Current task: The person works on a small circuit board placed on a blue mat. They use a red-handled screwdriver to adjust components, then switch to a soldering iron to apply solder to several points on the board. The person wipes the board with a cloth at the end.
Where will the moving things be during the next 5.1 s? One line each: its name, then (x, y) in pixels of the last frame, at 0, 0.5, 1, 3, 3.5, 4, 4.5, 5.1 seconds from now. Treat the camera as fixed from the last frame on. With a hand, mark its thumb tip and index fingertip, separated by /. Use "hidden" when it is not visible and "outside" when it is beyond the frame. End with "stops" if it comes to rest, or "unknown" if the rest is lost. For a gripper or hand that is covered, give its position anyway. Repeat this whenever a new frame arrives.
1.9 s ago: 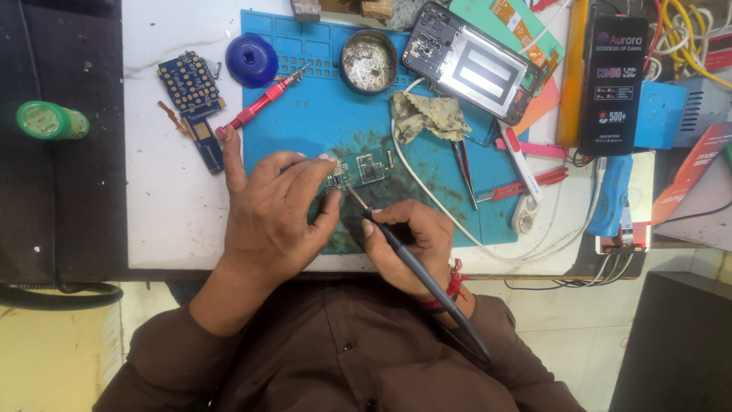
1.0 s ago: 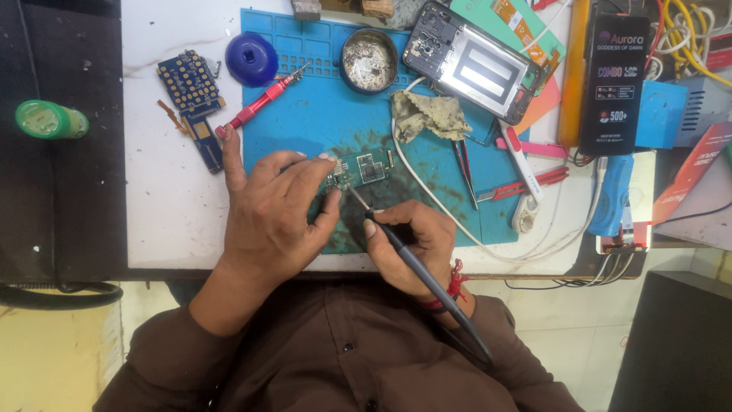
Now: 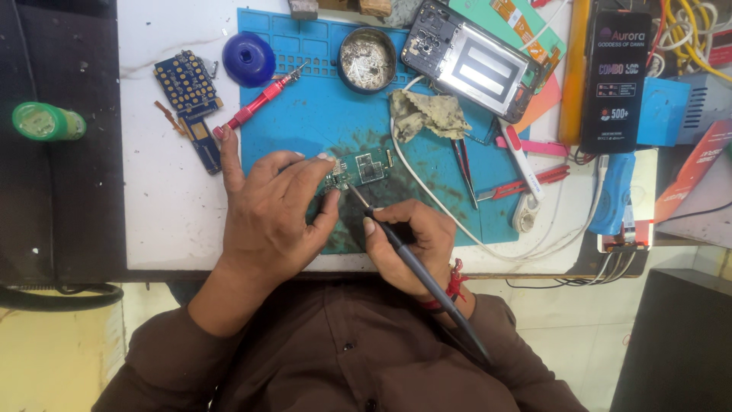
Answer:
stained beige cloth: (429, 113) (429, 113) (429, 113) (429, 113) (459, 119) (433, 171) (343, 187) (351, 183)
left hand: (334, 192)/(329, 160) (334, 193)/(328, 161) (334, 192)/(329, 161) (320, 312)/(300, 310) (287, 196)/(323, 190) (323, 206)/(316, 164) (323, 202)/(318, 163) (324, 201)/(320, 170)
right hand: (369, 221)/(380, 216) (368, 221)/(378, 214) (370, 220)/(380, 213) outside (461, 111)/(481, 121) (448, 153)/(456, 148) (362, 202)/(353, 193) (379, 203)/(359, 184)

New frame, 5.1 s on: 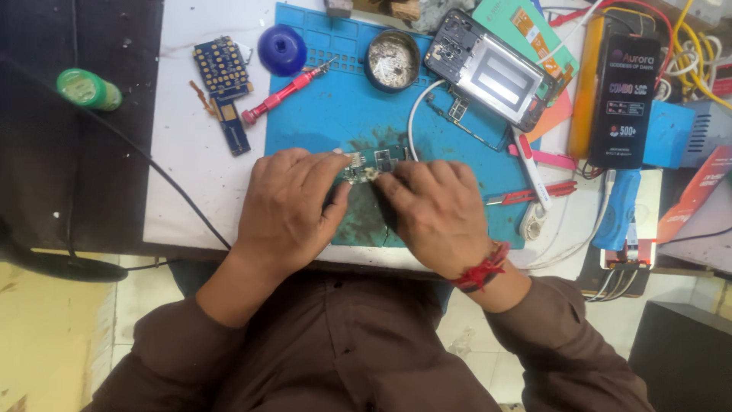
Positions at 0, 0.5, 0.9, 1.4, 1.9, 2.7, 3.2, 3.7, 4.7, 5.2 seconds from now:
stained beige cloth: (372, 174) (534, 125) (518, 165) (559, 197) (442, 148) (442, 148) (442, 148) (438, 151) (388, 282) (376, 272)
red and silver tweezers: hidden hidden hidden (367, 209) (347, 248) (533, 209) (539, 188) (531, 196) (437, 301) (418, 286)
left hand: (345, 188)/(345, 157) (347, 190)/(349, 162) (439, 225)/(445, 165) (392, 218)/(397, 199) (301, 238)/(339, 231) (269, 203)/(261, 192) (359, 222)/(359, 212) (362, 224)/(362, 214) (387, 268)/(400, 255) (379, 240)/(399, 227)
right hand: (397, 195)/(380, 175) (569, 127)/(565, 102) (556, 158)/(554, 144) (581, 187)/(580, 169) (364, 262)/(365, 234) (508, 199)/(522, 187) (519, 177)/(523, 170) (504, 188)/(509, 180) (423, 291)/(434, 293) (400, 271)/(404, 265)

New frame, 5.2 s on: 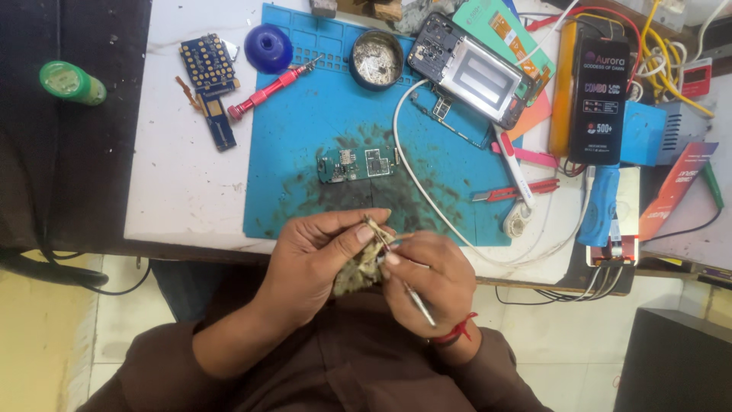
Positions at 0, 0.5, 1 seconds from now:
stained beige cloth: (361, 263) (358, 242) (365, 210)
red and silver tweezers: (403, 276) (382, 257) (403, 230)
left hand: (364, 232)/(384, 220) (386, 263)/(368, 215) (336, 188)/(336, 137)
right hand: (385, 263)/(388, 254) (361, 255)/(366, 231) (380, 214)/(384, 199)

